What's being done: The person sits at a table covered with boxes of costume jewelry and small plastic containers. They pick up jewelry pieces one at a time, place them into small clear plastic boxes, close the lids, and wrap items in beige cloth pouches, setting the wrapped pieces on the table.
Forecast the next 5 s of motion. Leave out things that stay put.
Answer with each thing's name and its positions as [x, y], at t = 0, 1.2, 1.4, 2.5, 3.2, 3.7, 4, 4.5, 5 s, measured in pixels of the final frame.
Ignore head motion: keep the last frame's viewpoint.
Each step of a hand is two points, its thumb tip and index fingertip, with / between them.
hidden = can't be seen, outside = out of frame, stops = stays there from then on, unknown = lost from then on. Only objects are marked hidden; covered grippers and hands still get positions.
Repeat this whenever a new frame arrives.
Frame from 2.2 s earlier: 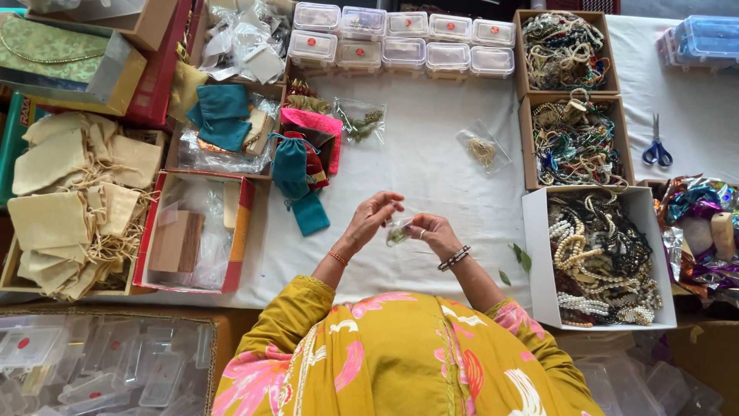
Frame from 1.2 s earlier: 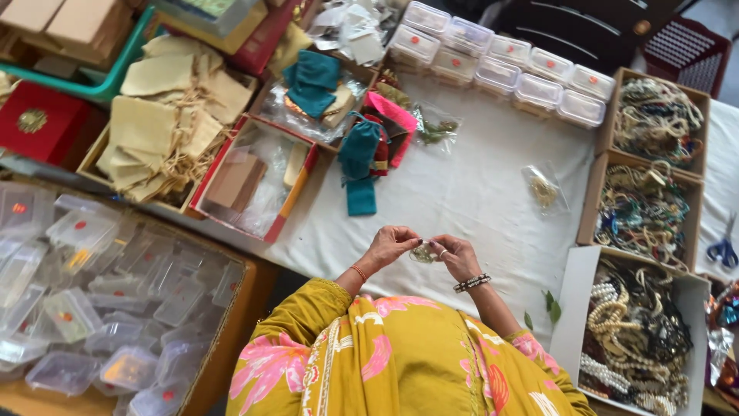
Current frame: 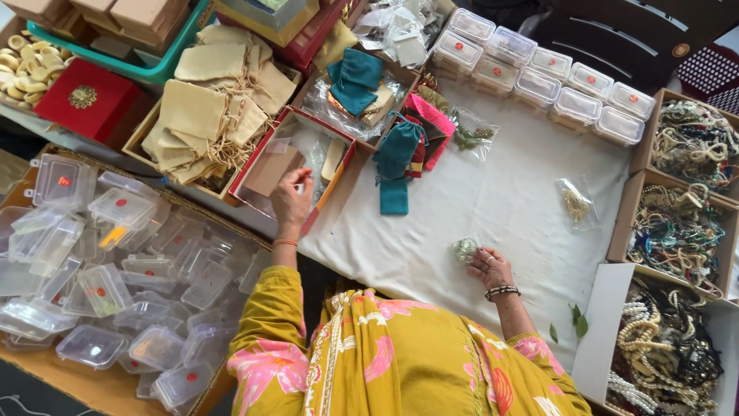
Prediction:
small clear bag of green jewelry: [465, 250] [462, 247] [464, 248] [469, 250] [487, 249] [503, 251] stops
beige drawstring cloth pouch: hidden hidden hidden [421, 208] [478, 242] [480, 239] [470, 243] [485, 243] [470, 231]
left hand: [310, 175]/[309, 169] [227, 120]/[224, 113] [239, 109]/[227, 103] [420, 197]/[426, 190] [476, 247]/[477, 245] [489, 251]/[496, 238] [494, 255]/[508, 239] [479, 244]/[487, 228] [494, 248]/[507, 238]
right hand: [482, 249]/[479, 247] [479, 247]/[477, 247] [481, 248]/[478, 247] [484, 252]/[482, 251] [484, 250]/[484, 248] [490, 249]/[501, 251] [490, 251]/[508, 244] [492, 252]/[498, 248] [487, 249]/[498, 238]

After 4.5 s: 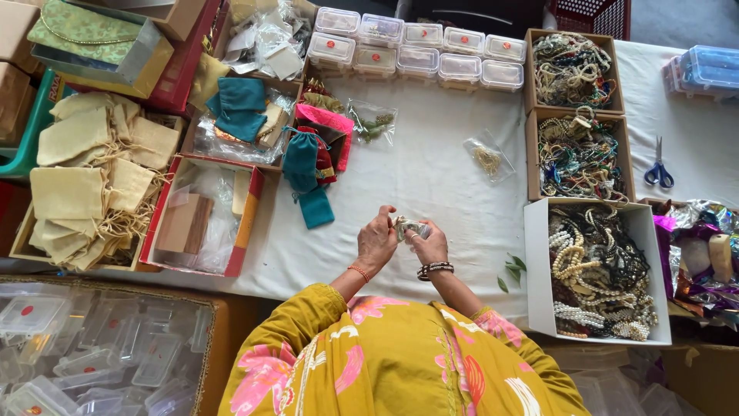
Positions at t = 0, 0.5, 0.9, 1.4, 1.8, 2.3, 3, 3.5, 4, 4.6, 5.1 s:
beige drawstring cloth pouch: [395, 225] [378, 218] [385, 219] [374, 218] [382, 211] [387, 211] [394, 217] [393, 231] [392, 225] [393, 208] [390, 211]
left hand: [390, 228]/[392, 210] [400, 227]/[408, 215] [406, 230]/[413, 218] [394, 221]/[400, 203] [397, 220]/[393, 204] [394, 223]/[395, 203] [393, 223]/[390, 207] [393, 218]/[390, 216] [392, 213]/[398, 207] [406, 223]/[395, 223] [398, 224]/[393, 227]
right hand: [407, 231]/[413, 224] [403, 229]/[410, 215] [410, 225]/[414, 230] [403, 224]/[396, 217] [404, 217]/[394, 213] [405, 223]/[396, 216] [406, 224]/[404, 226] [414, 224]/[406, 222] [404, 228]/[400, 232] [409, 223]/[406, 221] [404, 228]/[405, 225]

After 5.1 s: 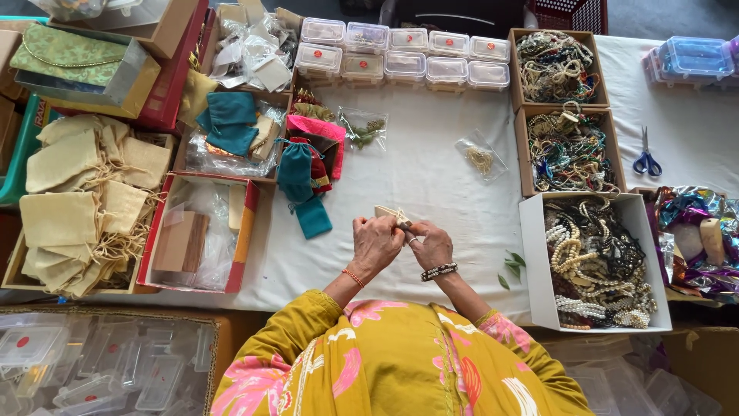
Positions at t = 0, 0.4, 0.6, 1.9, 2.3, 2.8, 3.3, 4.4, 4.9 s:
beige drawstring cloth pouch: [390, 217] [389, 216] [396, 219] [406, 228] [394, 241] [395, 241] [405, 232] stops
left hand: [398, 229]/[394, 233] [401, 227]/[400, 230] [405, 230]/[404, 235] [383, 217]/[389, 219] [382, 218]/[384, 225] [391, 234]/[396, 229] [252, 223]/[251, 215] [189, 350]/[177, 363] outside
right hand: [405, 233]/[406, 230] [407, 231]/[405, 223] [411, 233]/[413, 225] [431, 226]/[426, 228] [415, 233]/[411, 232] [412, 228]/[411, 229] [418, 224]/[415, 224] [425, 231]/[422, 229] [424, 229]/[421, 228]

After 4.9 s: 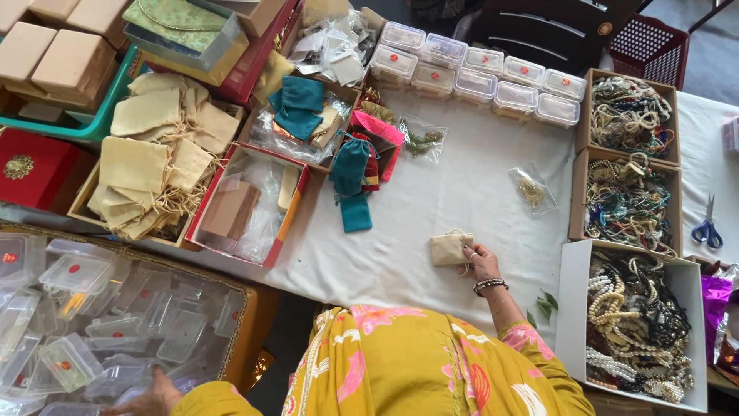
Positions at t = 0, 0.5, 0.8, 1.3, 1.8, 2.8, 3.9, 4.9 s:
beige drawstring cloth pouch: [450, 250] [452, 250] [451, 249] [461, 247] [457, 237] [462, 240] [444, 218] [445, 221]
clear plastic box with hinged lid: [72, 409] [125, 319] [164, 252] [451, 221] [501, 243] [434, 200] [453, 193] [455, 207]
right hand: [466, 246]/[463, 245] [466, 246]/[463, 246] [467, 246]/[464, 246] [483, 239]/[480, 230] [497, 243]/[495, 230] [486, 226]/[489, 222] [455, 219]/[458, 220] [457, 224]/[478, 224]

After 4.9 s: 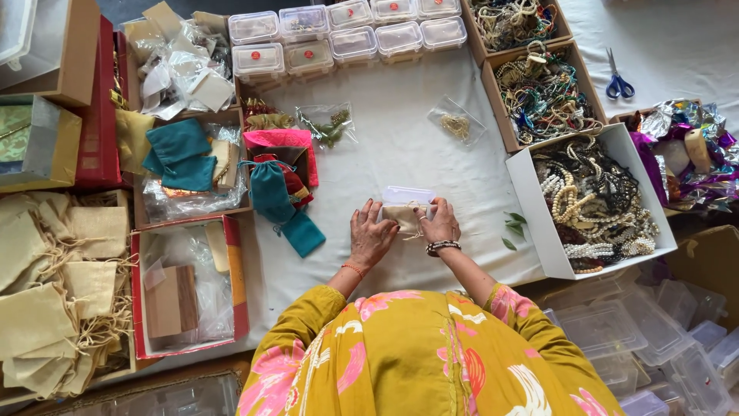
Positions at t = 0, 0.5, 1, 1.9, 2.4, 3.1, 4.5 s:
left hand: [396, 229]/[394, 225] [393, 225]/[390, 214] [414, 239]/[403, 226] [401, 225]/[407, 217] [404, 226]/[403, 222] [398, 224]/[398, 218] [368, 194]/[370, 185]
right hand: [415, 211]/[434, 200] [422, 212]/[432, 208] [429, 225]/[433, 219] [417, 231]/[432, 213] [414, 225]/[431, 213] [417, 226]/[433, 217] [443, 193]/[438, 186]

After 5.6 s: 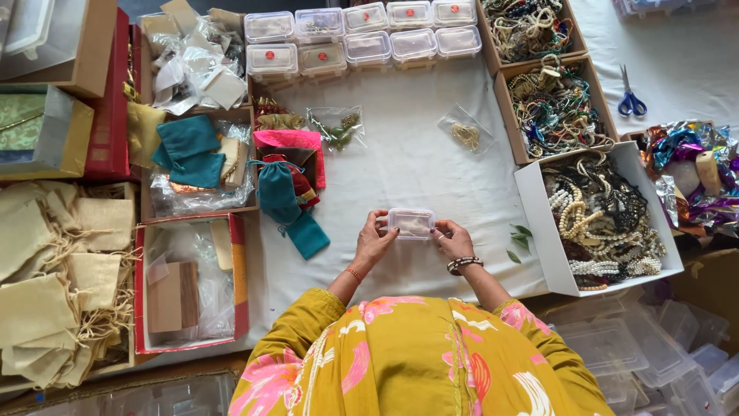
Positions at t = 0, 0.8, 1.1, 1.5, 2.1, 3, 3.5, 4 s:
left hand: [397, 230]/[386, 213] [386, 214]/[380, 194] [379, 211]/[383, 198] [379, 210]/[390, 206] [394, 218]/[399, 206] [398, 233]/[400, 220] [397, 231]/[399, 218] [381, 210]/[374, 203]
right hand: [432, 230]/[433, 225] [433, 212]/[429, 205] [427, 221]/[422, 201] [418, 232]/[419, 206] [426, 222]/[427, 207] [423, 232]/[425, 218] [424, 231]/[426, 216] [417, 235]/[420, 218]

